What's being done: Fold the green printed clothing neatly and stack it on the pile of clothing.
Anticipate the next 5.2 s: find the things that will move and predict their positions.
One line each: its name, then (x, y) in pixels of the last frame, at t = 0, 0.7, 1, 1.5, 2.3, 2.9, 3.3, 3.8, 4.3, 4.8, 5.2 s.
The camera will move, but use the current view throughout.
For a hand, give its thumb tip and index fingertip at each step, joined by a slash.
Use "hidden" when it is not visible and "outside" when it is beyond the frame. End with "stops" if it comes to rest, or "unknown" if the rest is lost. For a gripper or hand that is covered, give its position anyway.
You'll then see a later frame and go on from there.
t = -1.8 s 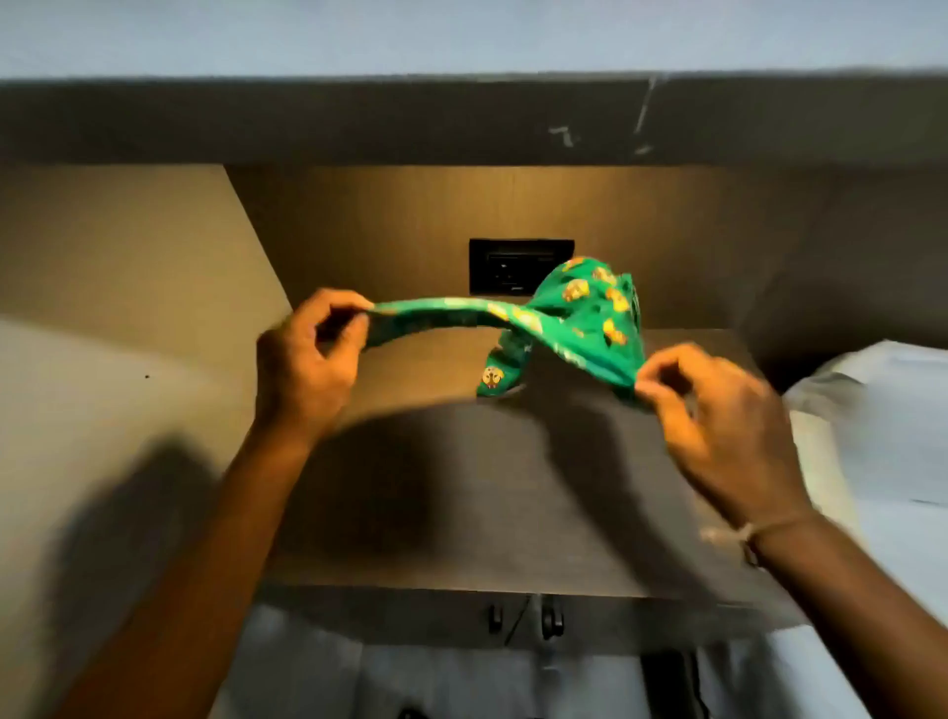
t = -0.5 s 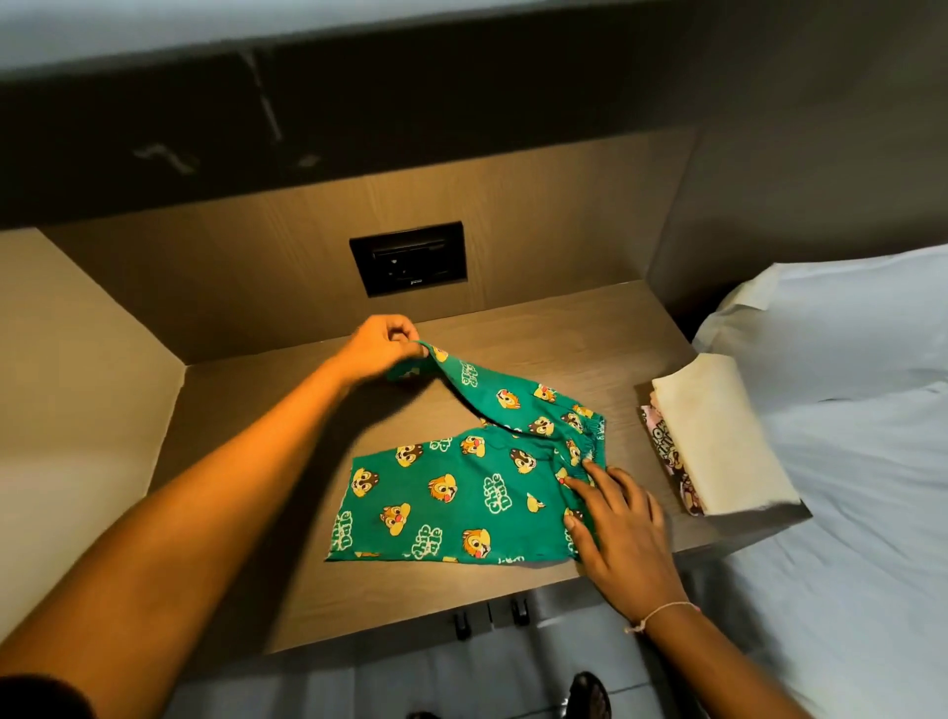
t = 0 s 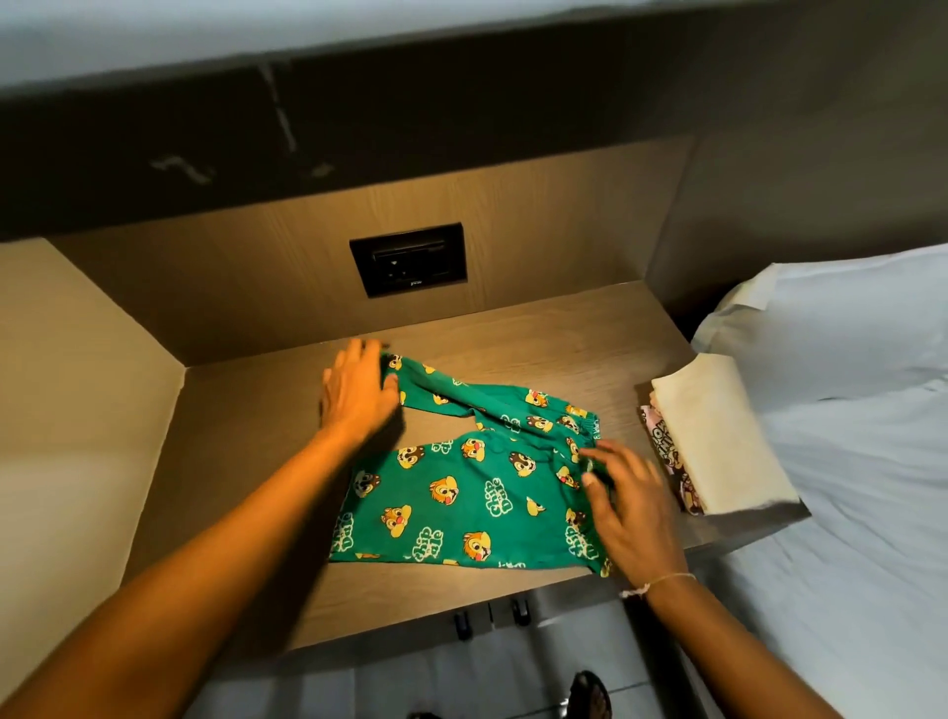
green printed pants: (481, 467) (464, 458) (467, 456) (471, 466) (462, 457) (482, 434) (464, 458) (457, 473) (461, 517) (456, 482) (459, 474)
left hand: (394, 377)/(381, 345) (407, 438)/(382, 394) (403, 435)/(382, 392) (355, 586)/(356, 556) (344, 410)/(347, 397) (466, 416)/(425, 386) (433, 448)/(419, 391) (456, 617)/(466, 580) (448, 563)/(439, 549) (422, 442)/(390, 461) (444, 469)/(430, 467)
right hand: (589, 473)/(581, 448) (538, 405)/(550, 363) (539, 439)/(550, 392) (581, 547)/(575, 529) (580, 458)/(579, 454) (550, 445)/(546, 422) (502, 542)/(497, 514) (523, 597)/(506, 563) (513, 559)/(512, 528) (475, 439)/(499, 413) (487, 474)/(494, 455)

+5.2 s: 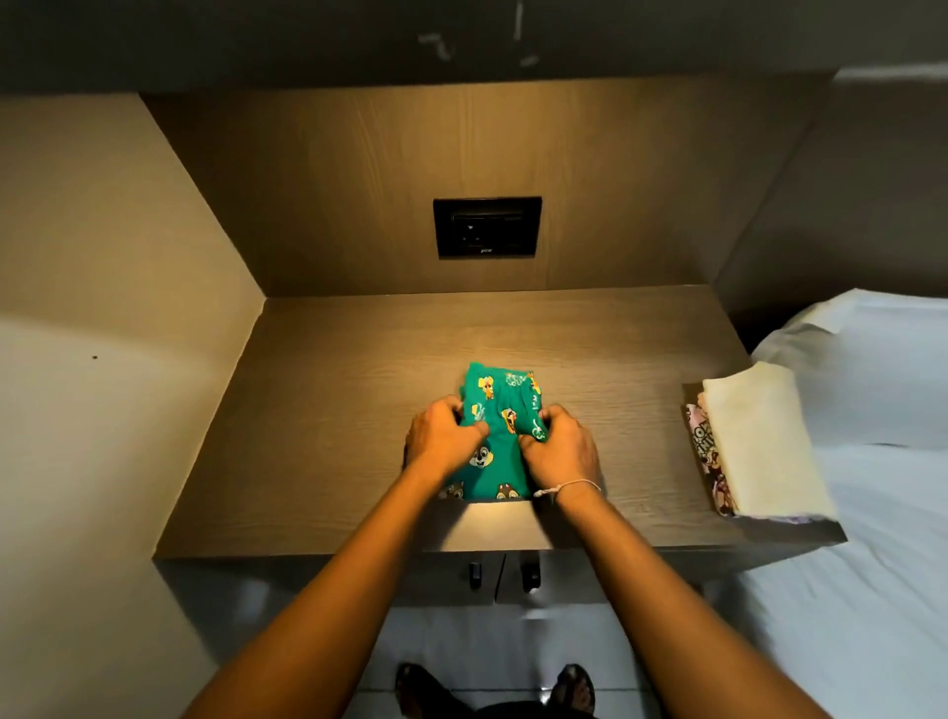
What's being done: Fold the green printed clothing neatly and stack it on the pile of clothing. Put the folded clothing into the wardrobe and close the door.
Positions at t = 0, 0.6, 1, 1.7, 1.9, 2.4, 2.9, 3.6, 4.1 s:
green printed pants: (498, 433) (767, 412) (756, 439) (743, 421) (729, 421) (491, 429) (484, 425) (560, 574) hidden
pile of folded cream and floral clothes: (758, 443) (758, 443) (758, 443) (747, 501) (724, 494) (486, 514) (484, 509) (551, 716) hidden
left hand: (485, 426)/(472, 421) (739, 418)/(720, 338) (760, 448)/(742, 387) (741, 426)/(711, 387) (722, 411)/(699, 375) (468, 436)/(450, 397) (463, 422)/(446, 389) (510, 541)/(482, 438) unknown
right hand: (525, 438)/(534, 422) (826, 410)/(867, 342) (816, 431)/(830, 390) (781, 435)/(803, 399) (767, 419)/(788, 386) (507, 435)/(529, 389) (494, 426)/(513, 380) (604, 553)/(644, 443) unknown

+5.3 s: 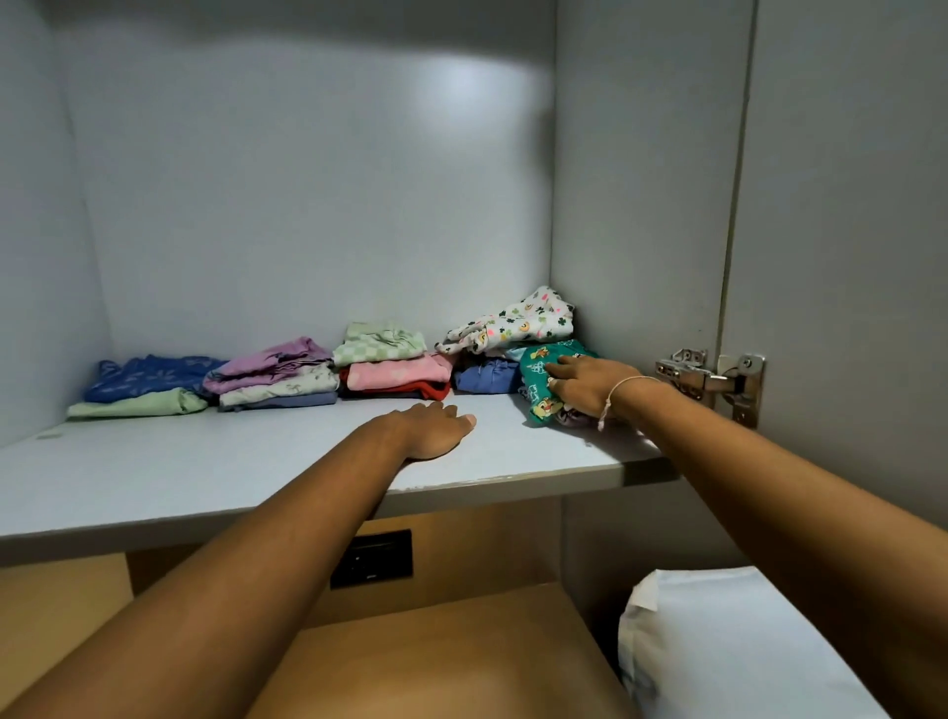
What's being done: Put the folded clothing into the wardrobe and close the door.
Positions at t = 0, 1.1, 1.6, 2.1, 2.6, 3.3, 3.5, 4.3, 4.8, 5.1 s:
green printed pants: (552, 378) (618, 418) hidden hidden hidden hidden hidden hidden hidden hidden
pile of folded cream and floral clothes: (575, 418) (687, 469) hidden hidden hidden hidden hidden hidden hidden hidden
brown wardrobe door with black handle: (847, 245) (847, 245) (847, 245) (847, 245) (847, 245) (847, 245) (847, 245) outside (625, 63) (501, 100)
right hand: (551, 378)/(545, 362) (182, 261)/(176, 144) unknown

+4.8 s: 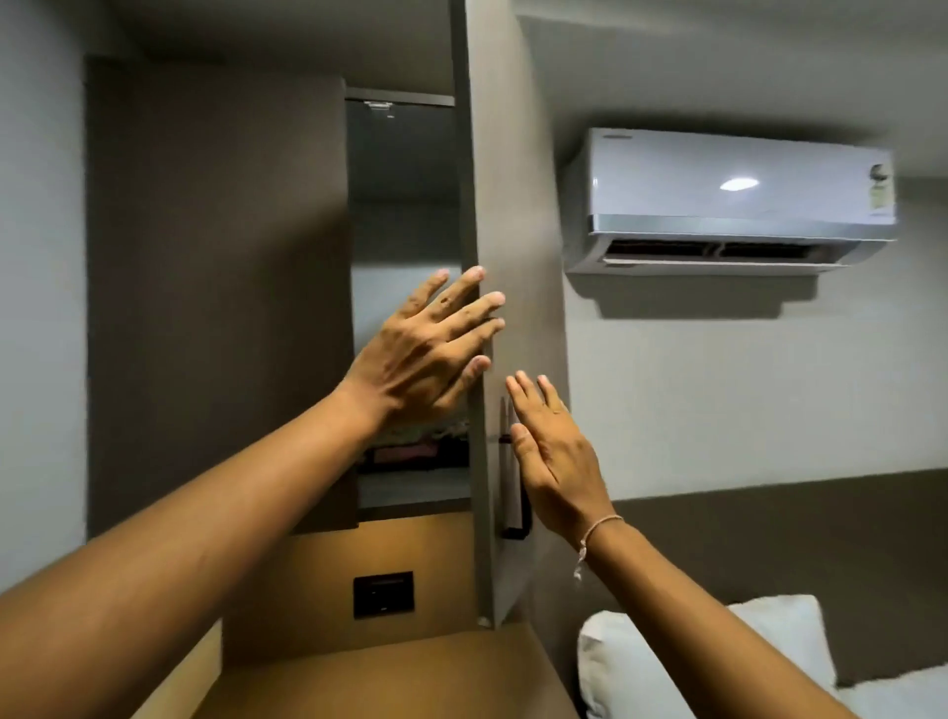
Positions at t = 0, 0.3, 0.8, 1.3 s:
brown wardrobe door with black handle: (514, 289) (460, 295) (466, 316) (472, 329)
left hand: (486, 356)/(496, 317) (349, 403)/(344, 364) (301, 464)/(288, 426) (303, 471)/(289, 430)
right hand: (515, 423)/(512, 372) (445, 449)/(444, 405) (425, 450)/(431, 405) (424, 449)/(431, 404)

